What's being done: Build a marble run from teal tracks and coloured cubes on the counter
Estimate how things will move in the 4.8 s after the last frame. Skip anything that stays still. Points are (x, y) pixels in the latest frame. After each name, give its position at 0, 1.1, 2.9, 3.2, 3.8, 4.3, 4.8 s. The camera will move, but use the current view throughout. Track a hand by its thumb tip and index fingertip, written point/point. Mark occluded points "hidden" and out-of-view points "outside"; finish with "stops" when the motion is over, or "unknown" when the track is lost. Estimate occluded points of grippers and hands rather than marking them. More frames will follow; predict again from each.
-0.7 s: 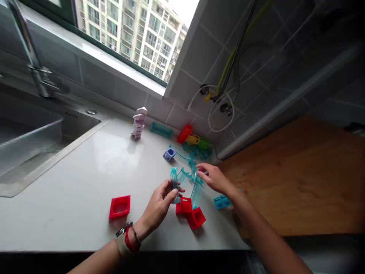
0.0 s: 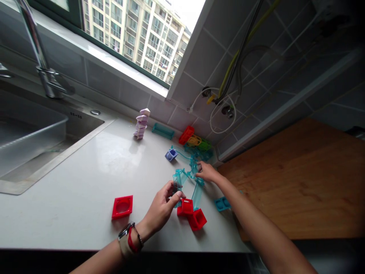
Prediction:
curved teal track: (177, 185) (179, 186) outside outside outside outside (262, 272)
curved teal track: (194, 164) (200, 163) outside outside (247, 273) (261, 263) (254, 257)
left hand: (182, 191)/(182, 190) (182, 191)/(183, 189) outside unknown
right hand: (196, 173)/(196, 168) (196, 162)/(198, 167) outside outside outside/(238, 261) outside/(260, 253) (288, 272)/(261, 250)

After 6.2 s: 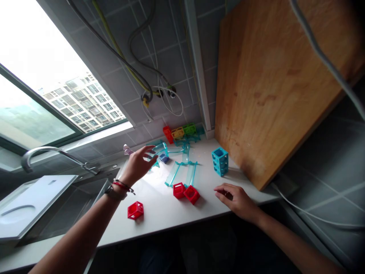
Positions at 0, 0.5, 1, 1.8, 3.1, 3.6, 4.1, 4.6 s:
curved teal track: (157, 152) (156, 145) (177, 137) (176, 147) (175, 149) (175, 148) stops
curved teal track: (159, 148) (157, 142) (178, 136) (177, 145) stops
left hand: (157, 157)/(156, 148) (156, 144)/(156, 141) (177, 133)/(180, 133) (177, 145)/(177, 142) (174, 145)/(174, 142) (172, 147)/(172, 144) (175, 144)/(174, 140) (173, 145)/(172, 140)

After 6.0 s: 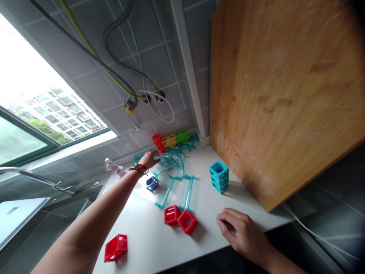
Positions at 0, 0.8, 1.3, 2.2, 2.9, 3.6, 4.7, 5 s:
curved teal track: (168, 155) (169, 154) (169, 154) (169, 153) (180, 148) (186, 147) (189, 149) (189, 149)
left hand: (160, 159)/(160, 155) (159, 157)/(157, 154) (158, 158)/(156, 155) (158, 157)/(154, 156) (177, 150)/(176, 145) (180, 149)/(179, 146) (172, 145)/(170, 141) (157, 157)/(155, 154)

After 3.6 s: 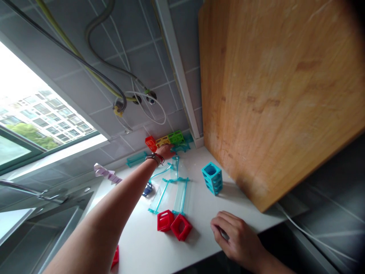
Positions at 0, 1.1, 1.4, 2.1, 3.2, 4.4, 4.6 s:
curved teal track: hidden (158, 158) (158, 158) (153, 164) (162, 159) (157, 157) (157, 157)
left hand: (174, 151)/(173, 147) (165, 147)/(163, 143) (150, 160)/(148, 156) (149, 164)/(148, 161) (158, 159)/(156, 155) (149, 161)/(146, 157) (149, 160)/(147, 157)

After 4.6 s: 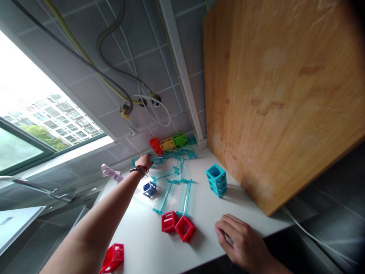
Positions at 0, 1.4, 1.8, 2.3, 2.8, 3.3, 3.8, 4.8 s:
straight teal track: (163, 196) (163, 196) (163, 196) (163, 198) (155, 191) (166, 193) (164, 194) (169, 193)
straight teal track: (185, 198) (185, 198) (185, 198) (185, 198) (190, 195) (187, 188) (186, 196) (188, 195)
left hand: (153, 162)/(151, 158) (145, 184)/(144, 181) outside/(85, 267) (162, 207)/(157, 198) (150, 205)/(146, 192) (156, 205)/(161, 195) (154, 205)/(159, 196) (162, 207)/(166, 196)
right hand: (220, 228)/(217, 235) (221, 228)/(219, 237) (215, 232)/(216, 236) (186, 204)/(189, 192) (190, 195)/(193, 187) (189, 195)/(192, 184) (188, 197)/(191, 188) (186, 199)/(190, 189)

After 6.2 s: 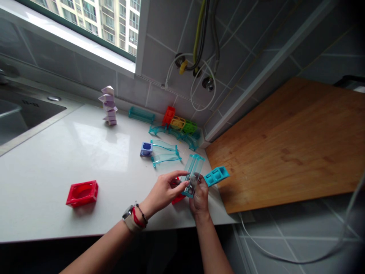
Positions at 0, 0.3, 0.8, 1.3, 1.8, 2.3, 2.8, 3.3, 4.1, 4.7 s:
straight teal track: (190, 172) (193, 172) (191, 171) (189, 172) (189, 172) (185, 169) (188, 165) (187, 162) (190, 160) (201, 164)
straight teal track: (195, 174) (197, 174) (193, 173) (192, 173) (191, 174) (187, 170) (189, 167) (188, 164) (191, 161) (202, 165)
red cube: (178, 196) (178, 196) (178, 196) (178, 196) (178, 196) (178, 196) (176, 189) (175, 186) stops
left hand: (188, 184)/(190, 173) (189, 199)/(195, 184) (185, 190)/(190, 189) (181, 176)/(182, 175) (184, 180)/(183, 178) (184, 184)/(183, 181) (185, 197)/(183, 181) (174, 200)/(179, 179) (173, 198)/(178, 182) (173, 198)/(178, 182)
right hand: (193, 178)/(195, 175) (197, 177)/(198, 172) (195, 179)/(193, 174) (188, 187)/(186, 182) (188, 187)/(185, 189) (185, 186)/(186, 182) (188, 175)/(190, 177) (184, 174)/(193, 166) (189, 161)/(191, 159) (196, 159)/(199, 157)

